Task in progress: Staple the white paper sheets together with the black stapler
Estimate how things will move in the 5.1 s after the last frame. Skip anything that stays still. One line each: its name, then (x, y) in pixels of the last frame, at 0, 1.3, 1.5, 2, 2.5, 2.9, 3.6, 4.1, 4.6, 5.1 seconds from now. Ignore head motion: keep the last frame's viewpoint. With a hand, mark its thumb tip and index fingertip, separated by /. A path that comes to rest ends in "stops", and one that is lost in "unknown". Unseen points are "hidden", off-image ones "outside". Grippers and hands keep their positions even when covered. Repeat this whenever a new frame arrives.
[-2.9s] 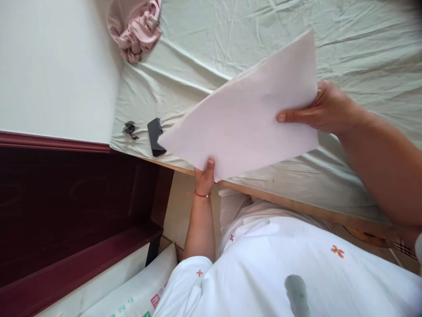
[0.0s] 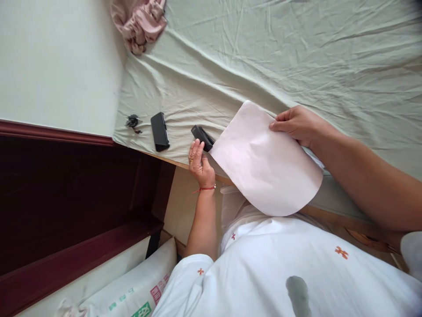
stack of white paper sheets: hidden (271, 157) (275, 152) (276, 142) (277, 141) (275, 141) (277, 144) (276, 144) (276, 146) (275, 149)
left hand: (201, 156)/(202, 141) (205, 156)/(206, 137) (202, 154)/(196, 139) (237, 148)/(238, 153) (229, 149)/(233, 154) (227, 148)/(230, 153) unknown

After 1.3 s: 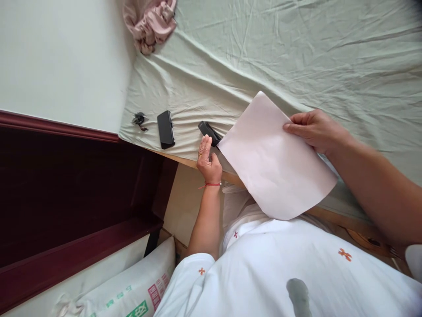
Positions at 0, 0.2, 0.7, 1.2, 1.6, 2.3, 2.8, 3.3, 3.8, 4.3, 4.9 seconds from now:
stack of white paper sheets: (276, 157) (281, 152) (282, 141) (283, 140) (281, 140) (282, 144) (281, 143) (281, 145) (281, 148) (279, 148) (241, 105)
left hand: (209, 154)/(212, 136) (207, 152)/(202, 137) (243, 146)/(243, 152) (235, 147)/(238, 153) (234, 146)/(235, 151) unknown
right hand: (274, 128)/(282, 132) (289, 129)/(296, 133) (300, 120)/(301, 125) (299, 124)/(303, 124) (296, 124)/(299, 122) (297, 127)/(298, 124) (297, 118)/(310, 122) (297, 117)/(308, 121) (297, 118)/(309, 122) (297, 118)/(307, 122) (321, 107)/(302, 108)

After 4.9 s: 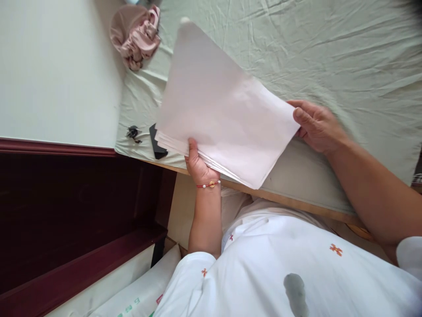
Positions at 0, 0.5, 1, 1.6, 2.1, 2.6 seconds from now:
stack of white paper sheets: (222, 113) (232, 95) (247, 115) (262, 144) (261, 149) (257, 147)
left hand: (188, 134)/(189, 129) (201, 138)/(198, 132) (209, 159)/(197, 148) (199, 168)/(193, 157) (214, 168)/(207, 162) unknown
right hand: (291, 109)/(280, 110) (282, 126)/(283, 117) (291, 124)/(294, 116) (285, 143)/(292, 132) (279, 153)/(279, 138) (279, 143)/(277, 135)

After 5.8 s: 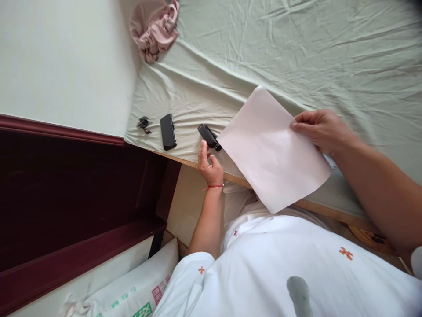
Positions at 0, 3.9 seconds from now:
stack of white paper sheets: (273, 150) (271, 141)
left hand: (209, 154)/(205, 139) (230, 141)/(226, 135)
right hand: (282, 129)/(288, 129) (288, 126)/(302, 127)

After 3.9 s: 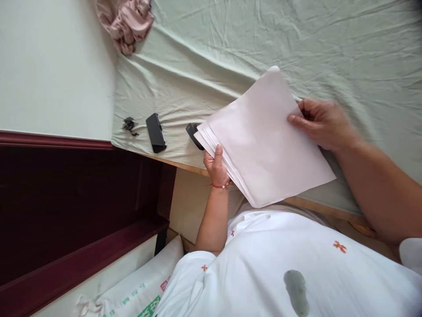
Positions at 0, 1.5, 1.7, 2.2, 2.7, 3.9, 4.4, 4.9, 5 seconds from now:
stack of white paper sheets: (265, 141) (211, 117) (197, 98) (230, 84) (258, 115) (281, 172) (284, 174) (251, 140) (251, 127)
left hand: (220, 143)/(217, 135) (185, 140)/(188, 133) (175, 126)/(181, 120) (195, 145)/(190, 135) (207, 162)/(197, 153) (218, 165)/(218, 159) (221, 166)/(223, 159) (209, 152)/(216, 156) (208, 153)/(215, 155)
right hand: (282, 123)/(297, 124) (278, 125)/(283, 109) (285, 127)/(276, 113) (300, 111)/(299, 102) (299, 121)/(297, 110) (291, 147)/(283, 144) (282, 144)/(281, 144) (282, 141)/(286, 136) (281, 141)/(288, 137)

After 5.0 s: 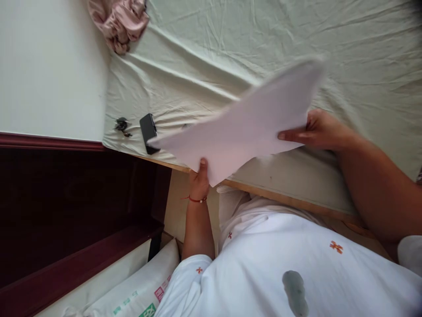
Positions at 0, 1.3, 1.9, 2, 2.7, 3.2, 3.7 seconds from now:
stack of white paper sheets: (247, 128) (275, 164) (270, 159) (267, 158) (264, 155) (265, 154) (269, 149)
left hand: (204, 154)/(211, 155) (229, 162)/(225, 171) (200, 154)/(198, 157) (190, 150)/(190, 150) (199, 152)/(195, 138) (198, 160)/(201, 141) (200, 156)/(192, 139)
right hand: (277, 141)/(283, 137) (288, 135)/(284, 133) (271, 132)/(281, 132) (266, 133)/(276, 130) (273, 126)/(277, 126) (268, 128)/(276, 126) (274, 128)/(281, 127)

